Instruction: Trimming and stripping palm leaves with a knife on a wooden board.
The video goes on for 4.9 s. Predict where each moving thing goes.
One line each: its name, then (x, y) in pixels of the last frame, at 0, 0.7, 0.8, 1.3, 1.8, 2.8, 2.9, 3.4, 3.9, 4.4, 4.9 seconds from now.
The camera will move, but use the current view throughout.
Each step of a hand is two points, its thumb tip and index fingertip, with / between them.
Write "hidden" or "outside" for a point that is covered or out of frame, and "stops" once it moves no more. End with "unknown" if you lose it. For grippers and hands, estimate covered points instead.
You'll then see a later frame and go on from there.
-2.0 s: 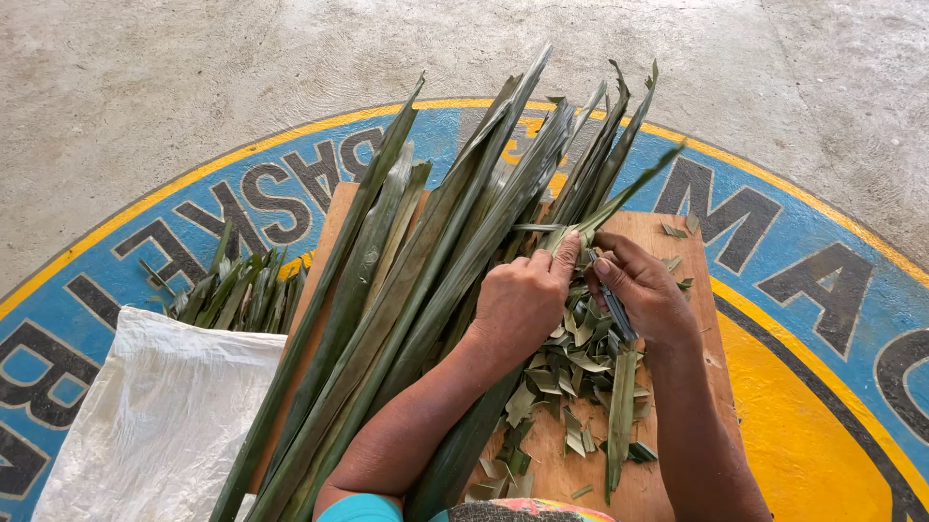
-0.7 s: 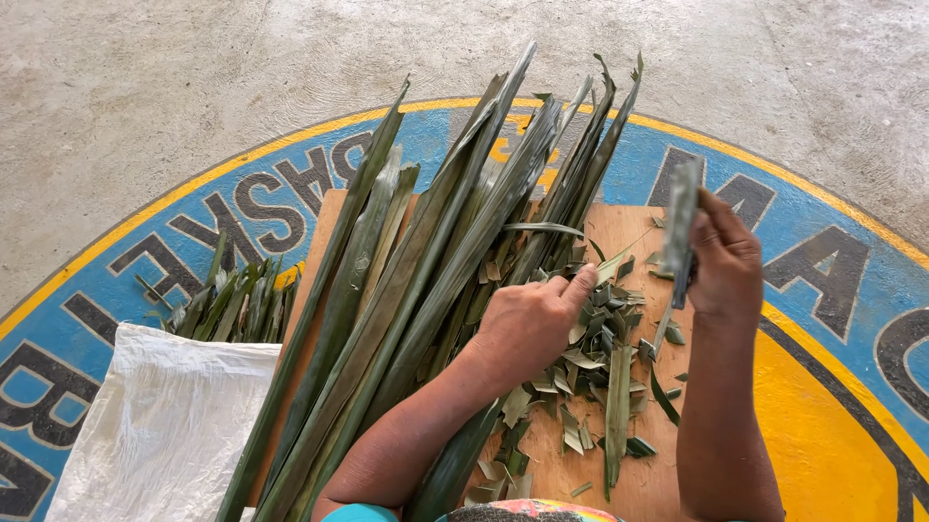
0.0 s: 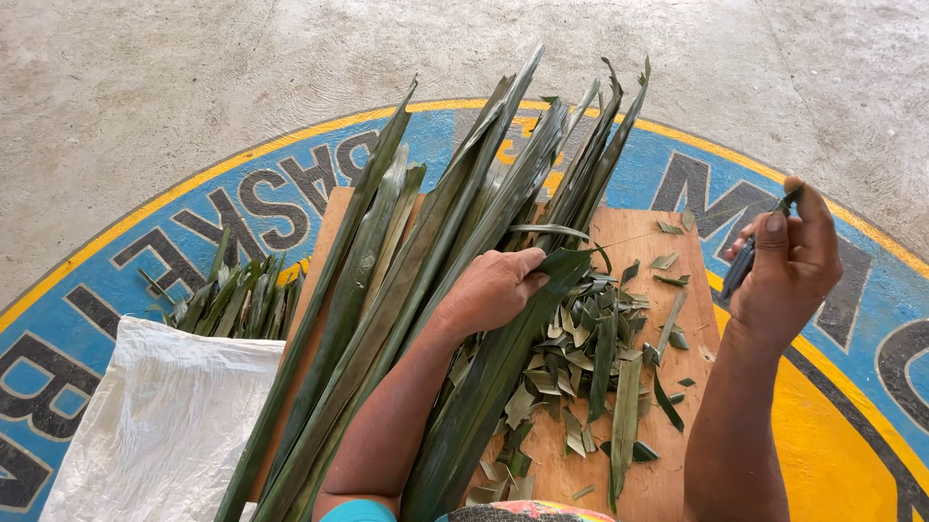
small grey-handled knife: (740, 267) (652, 302) (623, 302) (583, 315) (588, 314) (644, 274) (665, 280) (617, 303) (609, 299) (654, 271) (644, 290)
broad dark green palm leaf: (491, 380) (491, 371) (489, 372) (468, 425) (469, 423) (463, 436) (470, 426) (494, 376) (499, 371) (512, 372) (526, 394)
left hand: (545, 276)/(539, 274) (549, 266)/(541, 265) (546, 260)/(543, 255) (544, 270)/(534, 250) (547, 267)/(542, 244) (561, 288)/(564, 276) (564, 277)/(559, 276) (550, 253)/(560, 247) (553, 255)/(571, 239) (565, 276)/(575, 276) (572, 329)/(582, 318)
right hand: (768, 217)/(788, 188) (647, 263)/(621, 234) (613, 268)/(597, 235) (569, 277)/(573, 222) (574, 275)/(581, 225) (638, 240)/(641, 208) (667, 231)/(663, 203) (620, 281)/(583, 253) (620, 268)/(574, 236) (671, 247)/(641, 218) (654, 286)/(622, 256)

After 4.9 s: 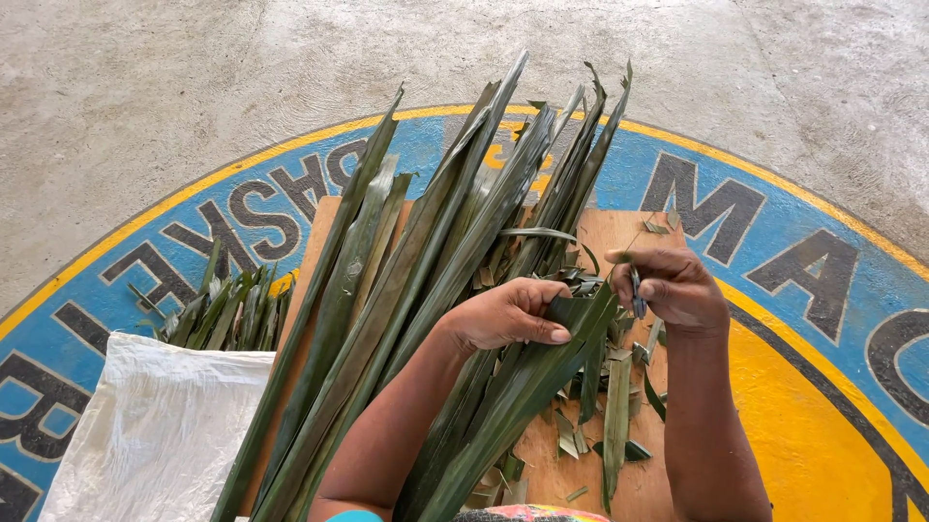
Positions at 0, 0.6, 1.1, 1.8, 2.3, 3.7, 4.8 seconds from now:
small grey-handled knife: (637, 293) (644, 284) (668, 274) (668, 297) (617, 303) (667, 281) (598, 309)
broad dark green palm leaf: (523, 399) (522, 411) (531, 419) (470, 418) (448, 486) (562, 347) (486, 379)
left hand: (567, 333)/(577, 322) (558, 367)/(577, 353) (558, 384)/(575, 376) (524, 349)/(535, 329) (547, 349)/(540, 348) (563, 391)/(557, 391) (538, 274)/(548, 257)
right hand: (647, 288)/(615, 259) (661, 273)/(651, 242) (679, 267)/(670, 236) (654, 264)/(637, 248) (593, 276)/(584, 264) (671, 232)/(656, 217) (603, 284)/(576, 262)

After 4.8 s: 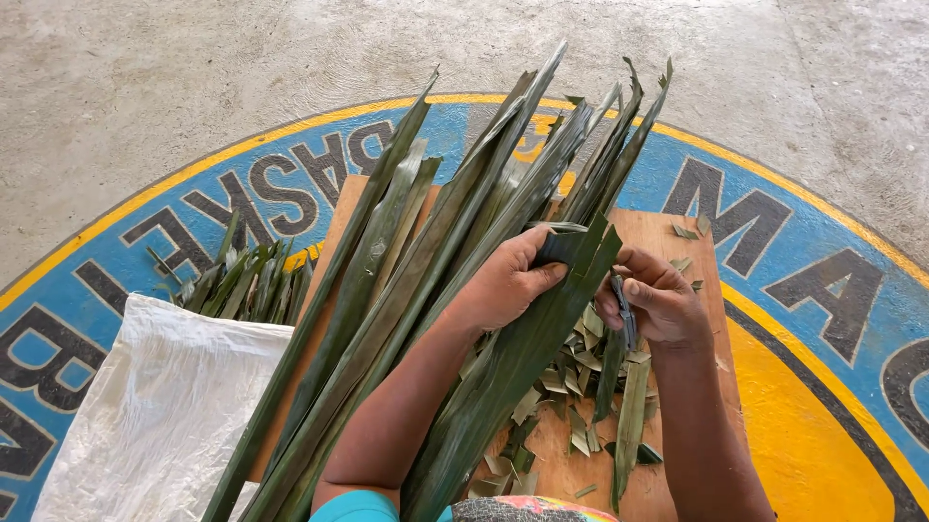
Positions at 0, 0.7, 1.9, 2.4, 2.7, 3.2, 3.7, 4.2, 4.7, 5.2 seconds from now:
small grey-handled knife: (624, 307) (625, 308) (648, 306) (645, 313) (642, 313) (655, 309) (658, 312) (657, 305) (669, 300) (635, 308)
broad dark green palm leaf: (508, 370) (507, 372) (511, 373) (520, 377) (519, 380) (520, 383) (528, 391) (531, 393) (508, 383) (501, 383)
left hand: (567, 268)/(578, 252) (575, 301)/(577, 249) (575, 311)/(590, 264) (591, 310)/(600, 278) (593, 315)/(606, 279) (595, 317)/(606, 286) (598, 327)/(616, 289) (605, 328)/(625, 295) (583, 303)/(577, 291) (586, 306)/(587, 295)
right hand: (632, 283)/(604, 259) (618, 279)/(603, 274) (631, 283)/(621, 265) (649, 293)/(618, 272) (636, 296)/(622, 278) (656, 303)/(642, 263) (646, 292)/(635, 253) (652, 292)/(647, 260) (672, 265)/(648, 242) (627, 274)/(607, 258)

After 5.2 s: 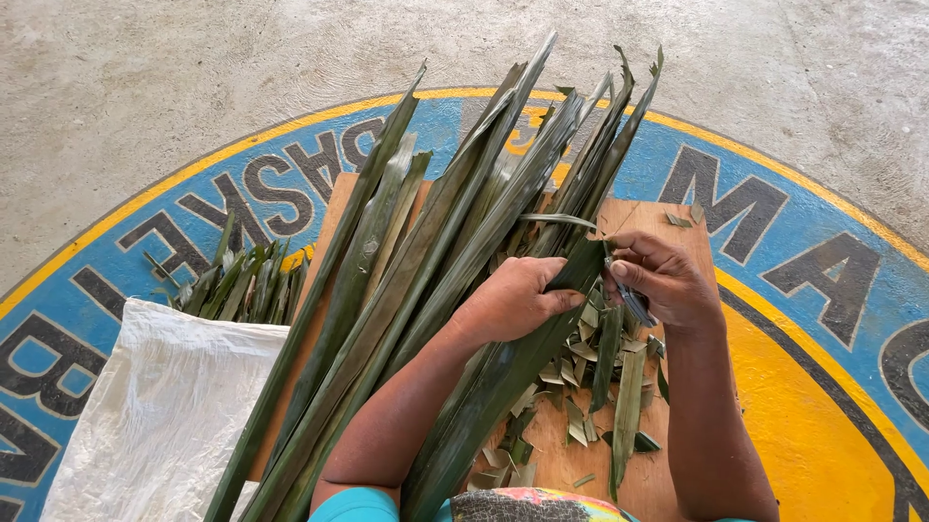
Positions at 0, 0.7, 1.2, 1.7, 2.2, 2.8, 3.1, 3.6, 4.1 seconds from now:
small grey-handled knife: (630, 299) (593, 316) (601, 318) (614, 306) (630, 280) (626, 306) (628, 308) stops
broad dark green palm leaf: (498, 377) (469, 431) (469, 433) (467, 433) (467, 430) (504, 369) (502, 370) (505, 373) (504, 385)
left hand: (580, 298)/(581, 288) (550, 272)/(537, 247) (548, 273)/(545, 265) (560, 277)/(559, 252) (569, 287)/(568, 280) (571, 257)/(583, 251) (579, 302)/(585, 270) (582, 295)/(593, 272) (593, 295)/(600, 290)
right hand: (621, 265)/(601, 250) (578, 277)/(562, 262) (581, 278)/(572, 262) (595, 269)/(593, 246) (623, 249)/(626, 227) (632, 277)/(599, 261) (620, 276)/(599, 262) (630, 297)/(606, 272) (624, 308)/(613, 276)

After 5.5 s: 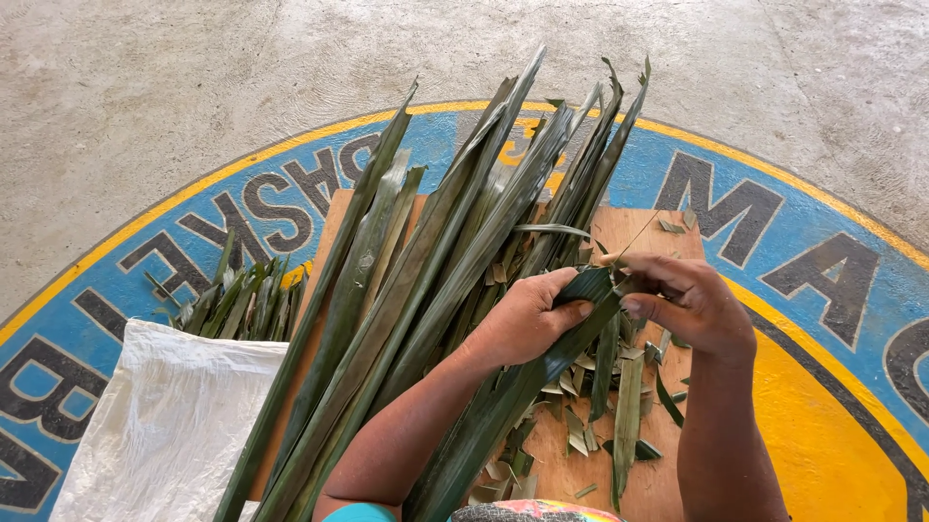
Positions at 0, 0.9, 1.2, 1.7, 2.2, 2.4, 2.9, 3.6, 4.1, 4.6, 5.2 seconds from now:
small grey-handled knife: (637, 309) (649, 303) (644, 315) (664, 285) (615, 319) (623, 312) (611, 314) (607, 313) (609, 312) (621, 283) (647, 300)
broad dark green palm leaf: (498, 406) (471, 430) (508, 393) (510, 393) (486, 393) (486, 389) (472, 430) (471, 431) (465, 445) (463, 454) (498, 382)
left hand: (590, 306)/(595, 300) (573, 303)/(561, 301) (581, 298)/(592, 294) (585, 300)/(600, 296) (566, 279)/(571, 272) (572, 302)/(571, 294) (541, 273)/(540, 255) (545, 278)/(547, 254) (550, 288)/(553, 250) (558, 294)/(564, 264) (554, 261)/(568, 256)
right hand: (628, 306)/(617, 264) (631, 272)/(624, 239) (625, 292)/(604, 260) (683, 254)/(666, 221) (602, 302)/(579, 272) (610, 287)/(592, 262) (597, 284)/(581, 261) (589, 281)/(578, 259) (589, 272)/(580, 249) (607, 254)/(610, 234) (649, 267)/(617, 246)

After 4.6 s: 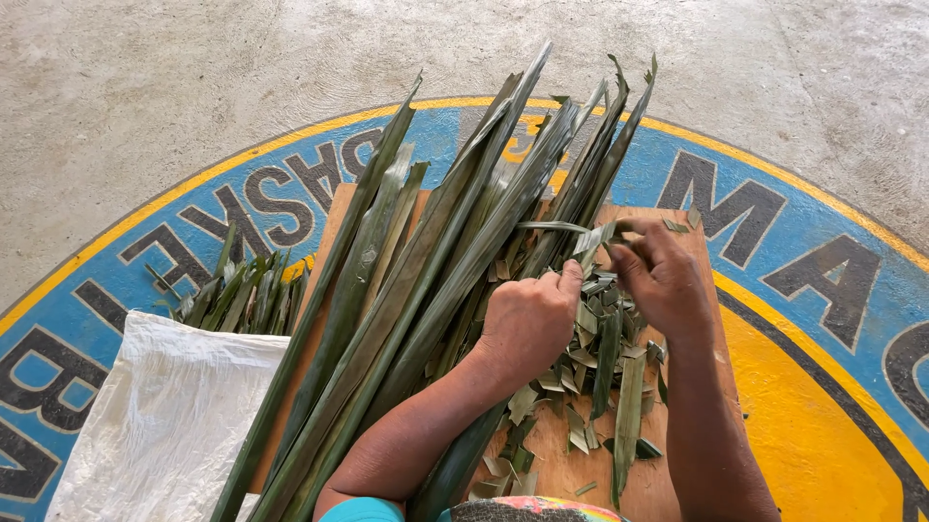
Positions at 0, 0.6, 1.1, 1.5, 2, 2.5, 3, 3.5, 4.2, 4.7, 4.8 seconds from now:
small grey-handled knife: (626, 278) (652, 296) (631, 301) (663, 298) (640, 306) (637, 297) (666, 281) (652, 309) (657, 299) stops
broad dark green palm leaf: (464, 447) (500, 376) (505, 371) (505, 374) (509, 378) (516, 376) (520, 387) (528, 389) (503, 396) (468, 441) (465, 446)
left hand: (563, 288)/(569, 258) (560, 255)/(574, 251) (583, 301)/(583, 261) (581, 300)/(585, 265) (590, 290)/(591, 283) (593, 297)/(595, 289) (598, 307)/(606, 292) (597, 302)/(611, 292) (595, 306)/(596, 298) (570, 306)/(571, 295) (559, 304)/(570, 287)
right hand: (613, 249)/(616, 229) (655, 262)/(623, 241) (629, 272)/(601, 256) (655, 273)/(632, 249) (643, 286)/(614, 271) (638, 284)/(629, 253) (662, 261)/(659, 227) (646, 292)/(627, 257) (645, 276)/(630, 243) (642, 261)/(636, 234) (643, 264)/(635, 234)

